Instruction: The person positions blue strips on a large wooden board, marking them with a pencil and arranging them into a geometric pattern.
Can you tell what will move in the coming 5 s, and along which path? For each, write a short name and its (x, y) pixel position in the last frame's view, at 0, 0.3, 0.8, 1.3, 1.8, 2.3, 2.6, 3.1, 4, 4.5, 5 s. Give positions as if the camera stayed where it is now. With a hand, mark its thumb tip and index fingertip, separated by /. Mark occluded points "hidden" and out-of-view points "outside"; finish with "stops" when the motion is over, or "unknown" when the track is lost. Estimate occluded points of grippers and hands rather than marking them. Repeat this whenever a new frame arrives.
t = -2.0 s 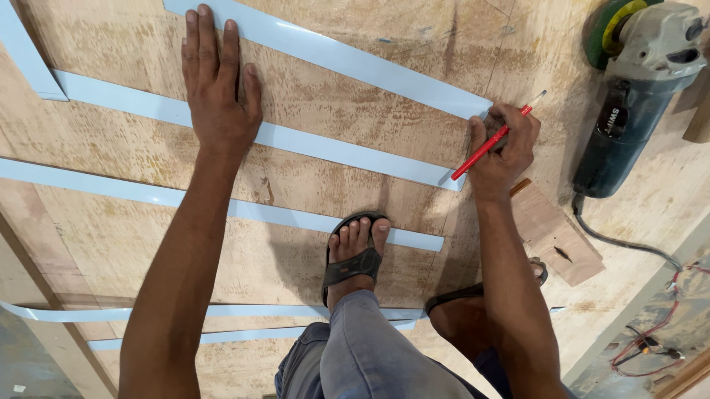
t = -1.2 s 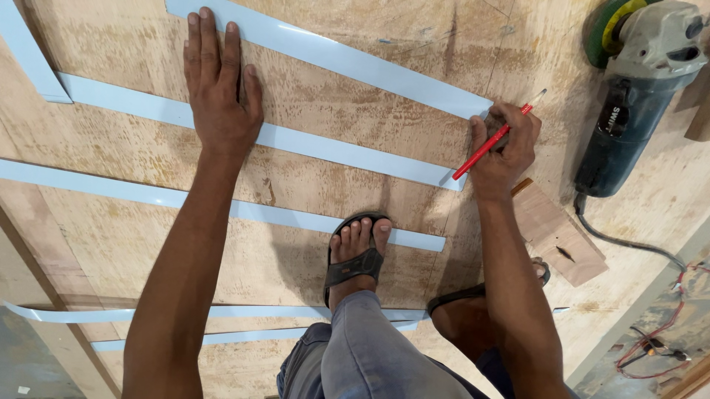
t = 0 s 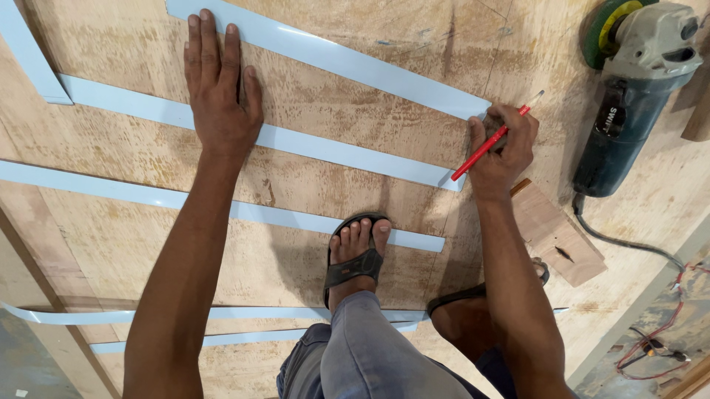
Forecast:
red pencil: (495, 137) (495, 137) (495, 138) (495, 137) (495, 137) (495, 136) (496, 136) (499, 135) (496, 136) (473, 108) outside
right hand: (473, 118)/(495, 107) (472, 118)/(495, 108) (471, 118)/(494, 109) (470, 117)/(495, 108) (470, 117)/(495, 105) (470, 116)/(494, 106) (471, 116)/(495, 106) (470, 115)/(501, 103) (471, 118)/(499, 103) (452, 72)/(457, 41) outside

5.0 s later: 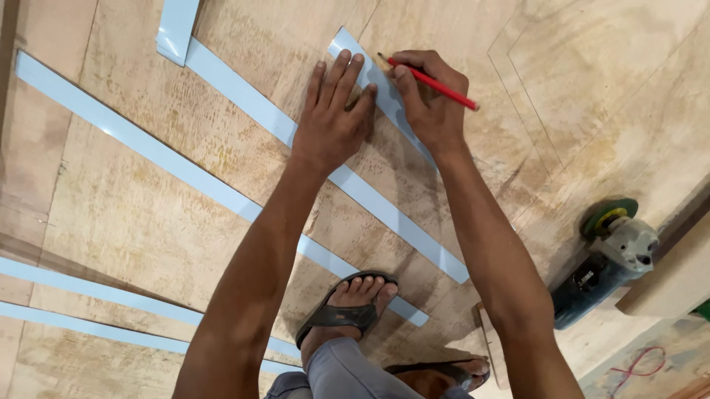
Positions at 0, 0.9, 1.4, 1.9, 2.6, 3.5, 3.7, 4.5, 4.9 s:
red pencil: (430, 83) (398, 52) (398, 51) (410, 47) (467, 115) (448, 113) (444, 112) (456, 123) (474, 140)
left hand: (369, 105)/(372, 85) (366, 106)/(368, 89) (367, 105)/(369, 90) (362, 100)/(371, 88) (352, 101)/(367, 83) (436, 199)/(446, 152) (433, 194)/(443, 150) (420, 187)/(440, 145) (420, 185)/(441, 148)
right hand: (400, 67)/(397, 57) (366, 37)/(359, 30) (364, 37)/(357, 28) (375, 46)/(376, 47) (436, 97)/(431, 90) unknown

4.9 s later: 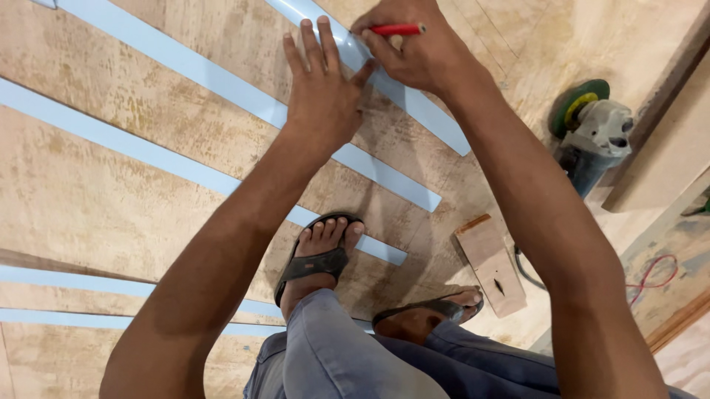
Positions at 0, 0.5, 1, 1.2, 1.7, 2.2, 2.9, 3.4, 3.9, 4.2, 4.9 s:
red pencil: (390, 30) (446, 85) (398, 58) (397, 58) (398, 62) (476, 73) (452, 86) (495, 129) (523, 152) (513, 135) (512, 141)
left hand: (359, 107)/(371, 58) (348, 108)/(369, 57) (348, 101)/(369, 57) (353, 100)/(370, 60) (426, 158)/(439, 112) (418, 161)/(435, 120) (420, 160)/(439, 118) (416, 158)/(431, 123) (413, 158)/(438, 121) (418, 159)/(438, 122) (419, 158)/(440, 122)
right hand: (366, 33)/(359, 28) (421, 85)/(415, 80) (378, 78)/(407, 53) (379, 77)/(402, 61) (382, 77)/(393, 68) (450, 64)/(448, 61) (430, 91)/(425, 82) (470, 128)/(466, 119) (503, 152)/(495, 141) (488, 140)/(482, 130) unknown

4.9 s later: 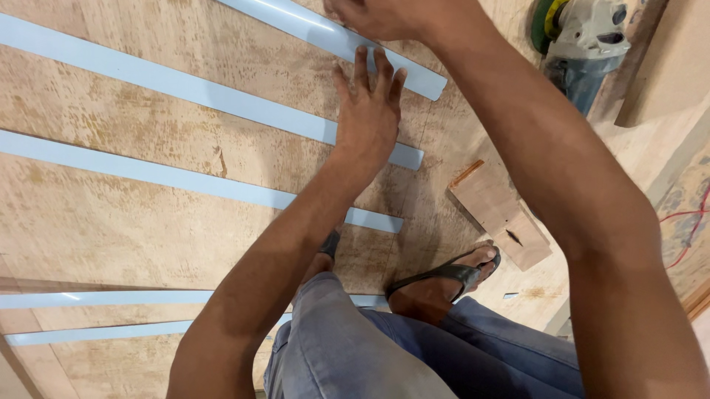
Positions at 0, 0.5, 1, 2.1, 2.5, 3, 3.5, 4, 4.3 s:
red pencil: (472, 66) (473, 70) (430, 117) (429, 104) (427, 101) (428, 100) (431, 87) (446, 66) (413, 65)
left hand: (387, 113)/(399, 67) (382, 115)/(398, 68) (383, 110)/(400, 70) (240, 6)/outside (233, 10)/outside (229, 7)/outside (208, 77)/(143, 31) (145, 96)/(73, 62) (125, 119)/(51, 91)

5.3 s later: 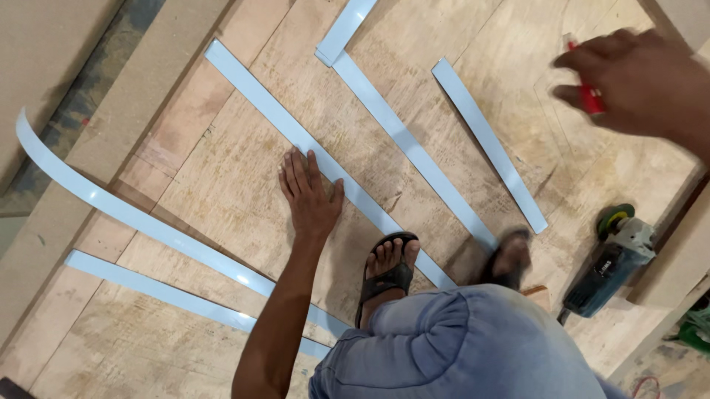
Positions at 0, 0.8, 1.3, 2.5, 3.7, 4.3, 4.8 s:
red pencil: (584, 78) (530, 85) (534, 76) stops
light blue strip: (351, 20) outside (381, 28) (363, 69) (376, 62) (396, 49) (380, 56)
left hand: (341, 181)/(309, 153) (352, 52)/(331, 24) (291, 111)/(279, 81) (262, 128)/(261, 132) (278, 116)/(276, 122) (314, 84)/(312, 93) (278, 107)/(274, 112)
right hand: (561, 98)/(564, 61) (551, 32)/outside (452, 7)/outside (363, 69)/(363, 54) (348, 125)/(338, 90) (413, 71)/(405, 43) (469, 25)/(465, 1)

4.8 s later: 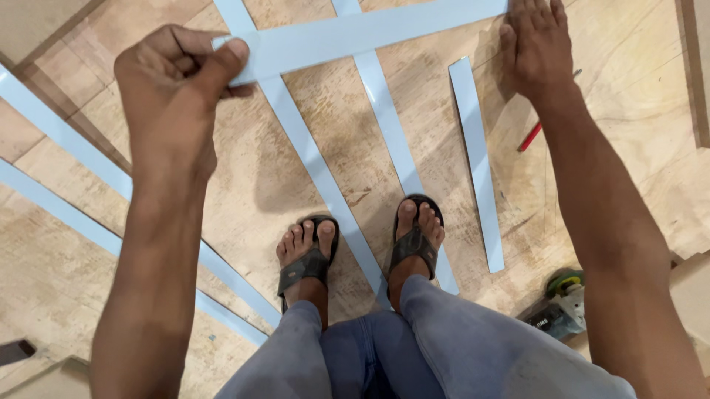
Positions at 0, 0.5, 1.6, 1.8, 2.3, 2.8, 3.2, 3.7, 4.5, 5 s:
light blue strip: (388, 27) (373, 34) (362, 38) (365, 38) (371, 36) (367, 39) (367, 42) (372, 37) (370, 47) (370, 50)
left hand: (230, 45)/(223, 50) (210, 86)/(191, 65) (227, 70)/(221, 76) (230, 66)/(226, 79) (229, 58)/(229, 72) (213, 76)/(203, 64) (229, 89)/(212, 60) (237, 94)/(222, 74) (235, 84)/(235, 94) (229, 91)/(233, 97)
right hand: (503, 27)/outside (448, 53)/(457, 17) (275, 88)/(262, 47) (262, 106)/(242, 70) (312, 92)/(282, 60) (344, 77)/(318, 42) (305, 93)/(295, 51) (268, 91)/(258, 49) (268, 93)/(269, 81) (275, 90)/(285, 73)

